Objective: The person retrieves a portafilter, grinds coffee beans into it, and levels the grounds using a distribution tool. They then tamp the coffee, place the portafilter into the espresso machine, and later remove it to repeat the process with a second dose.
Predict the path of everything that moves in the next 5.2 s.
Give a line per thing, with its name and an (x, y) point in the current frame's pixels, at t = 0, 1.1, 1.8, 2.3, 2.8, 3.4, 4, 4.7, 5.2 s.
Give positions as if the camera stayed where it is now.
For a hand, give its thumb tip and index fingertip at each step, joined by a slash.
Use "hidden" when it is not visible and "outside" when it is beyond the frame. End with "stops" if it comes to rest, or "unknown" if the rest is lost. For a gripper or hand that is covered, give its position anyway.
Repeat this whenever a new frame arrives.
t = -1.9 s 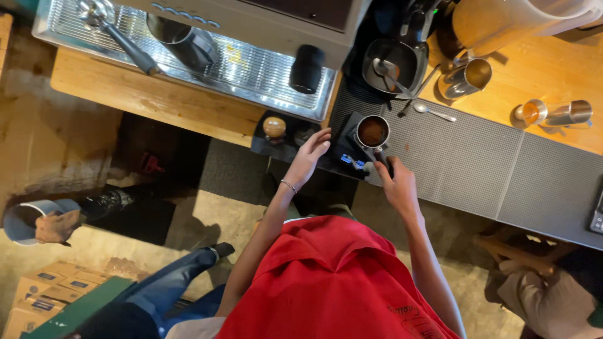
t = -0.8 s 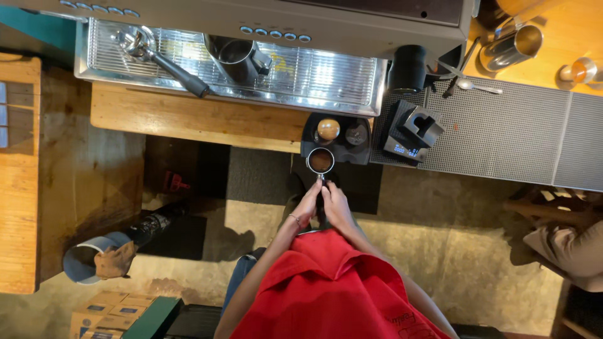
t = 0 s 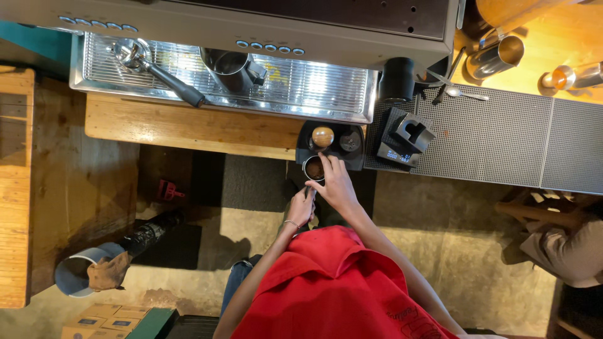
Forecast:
metal dosing ring: (316, 168) (359, 161) stops
round black coffee distribution tool: (350, 141) (350, 141) (330, 161) (313, 167) (313, 167) (314, 166) (335, 159) (347, 139) (348, 140)
right hand: (307, 183)/(319, 153) (349, 169)/(366, 144) (323, 174)/(328, 148) (315, 181)/(305, 157) (321, 183)/(304, 160) (307, 167)/(325, 161) (329, 173)/(329, 147) (339, 153)/(339, 126) (316, 151)/(313, 129)

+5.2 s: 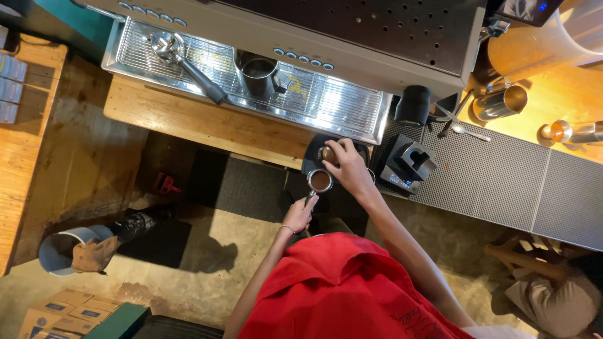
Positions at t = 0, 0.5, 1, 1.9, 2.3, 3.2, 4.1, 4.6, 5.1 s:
black-handled portafilter with coffee grounds: (317, 189) (312, 191) (311, 194) (311, 196) (309, 196) (312, 192) (316, 189) (312, 210) (326, 207)
wooden-handled tamper: (329, 153) (320, 180) (316, 180) hidden hidden (320, 178) (327, 153) (333, 153) (333, 153)
left hand: (316, 198)/(312, 213) (316, 198)/(312, 212) (316, 197)/(312, 212) (314, 196)/(312, 209) (314, 197)/(311, 208) (316, 198)/(313, 211) (317, 198)/(313, 213) (319, 212)/(315, 221) (325, 218)/(317, 230)
right hand: (324, 163)/(325, 142) (319, 193)/(317, 171) (307, 184)/(317, 175) (307, 173)/(316, 179) (306, 173)/(315, 179) (317, 191)/(320, 170) (323, 159)/(326, 140) (310, 188)/(311, 183) (341, 178)/(334, 176)

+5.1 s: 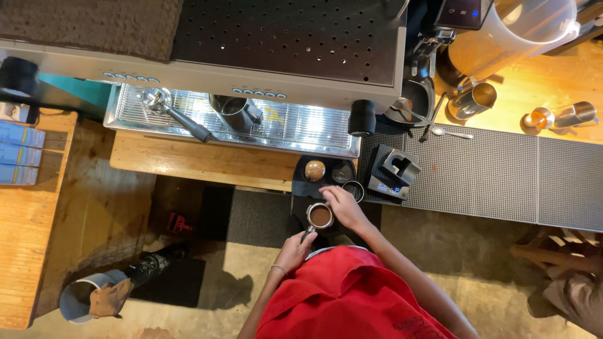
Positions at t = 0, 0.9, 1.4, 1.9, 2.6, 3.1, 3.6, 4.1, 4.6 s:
black-handled portafilter with coffee grounds: (316, 223) (321, 232) (323, 231) (325, 231) (312, 225) (305, 214) (307, 206) stops
left hand: (316, 234)/(310, 248) (316, 242)/(307, 253) (318, 241)/(308, 252) (319, 242)/(309, 253) (309, 236)/(301, 249) (304, 225)/(301, 239) (307, 216)/(304, 230) stops
right hand: (324, 193)/(318, 192) (327, 249)/(312, 221) (328, 248)/(315, 220) (330, 248)/(318, 219) (337, 215)/(332, 201) (334, 216)/(330, 200) (331, 213)/(327, 202) stops

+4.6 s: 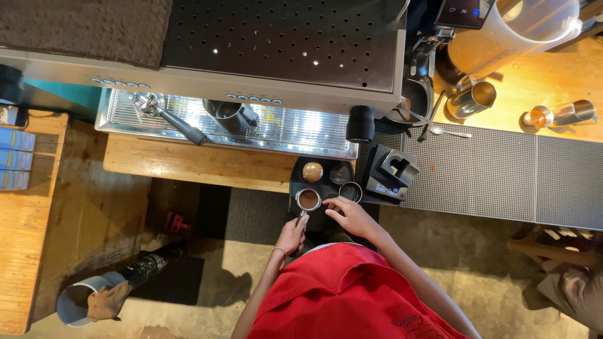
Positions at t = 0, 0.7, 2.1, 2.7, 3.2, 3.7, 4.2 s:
black-handled portafilter with coffee grounds: (305, 207) (306, 207) (295, 210) (265, 170) (262, 132) (230, 126) (226, 125)
left hand: (306, 217)/(305, 231) (307, 216)/(305, 232) (289, 218)/(299, 236) (247, 181)/(262, 184) (231, 190)/(245, 201) (224, 189)/(240, 198) (226, 186)/(242, 194)
right hand: (326, 212)/(322, 203) (326, 214)/(322, 206) (306, 220)/(305, 223) (260, 183)/(255, 182) (253, 140)/(250, 137) (240, 110)/(239, 106) (239, 107)/(236, 106)

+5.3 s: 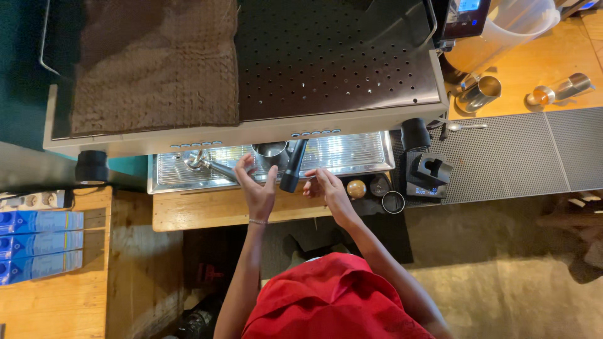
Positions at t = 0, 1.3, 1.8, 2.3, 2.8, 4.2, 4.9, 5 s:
small steel pitcher with handle: (271, 153) (311, 150) stops
left hand: (275, 166)/(249, 154) (311, 173)/(280, 148) (305, 205)/(287, 189) (307, 207)/(293, 189) (286, 199)/(282, 188) (273, 154)/(279, 160) (296, 203)/(303, 204) (297, 202)/(305, 202)
right hand: (319, 171)/(306, 174) (335, 185)/(325, 186) (332, 195)/(324, 198) (330, 199)/(322, 201) (333, 195)/(324, 197) stops

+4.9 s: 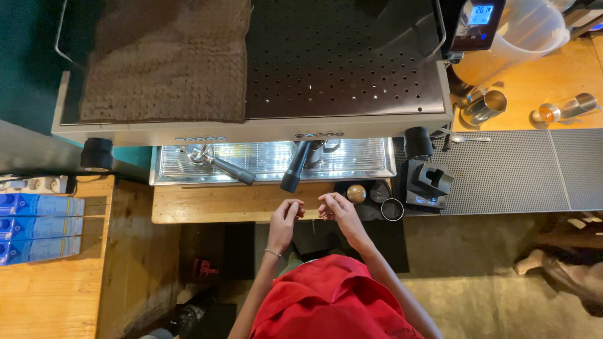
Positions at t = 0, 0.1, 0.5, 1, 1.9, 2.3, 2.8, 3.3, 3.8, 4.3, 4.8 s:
empty black-handled spouted portafilter: (220, 165) (220, 165) (220, 165) (220, 165) (220, 165) (220, 165) (220, 165) (222, 162) (221, 167) (274, 217) (304, 212)
left hand: (296, 204)/(303, 205) (297, 202)/(305, 203) (299, 204)/(306, 205) (300, 205)/(308, 206) (298, 205)/(305, 206) (292, 204)/(299, 204) (247, 178)/(237, 180) (242, 166)/(217, 169) (234, 167)/(227, 172) (281, 224)/(280, 225) (314, 236)/(304, 222)
right hand: (328, 197)/(320, 198) (329, 197)/(320, 199) (332, 197)/(323, 199) (333, 198)/(325, 200) (333, 200)/(324, 202) (332, 200)/(323, 202) (333, 200)/(325, 201) (341, 201)/(331, 202) (335, 202)/(326, 204) (324, 207)/(317, 209) (303, 223)/(299, 221)

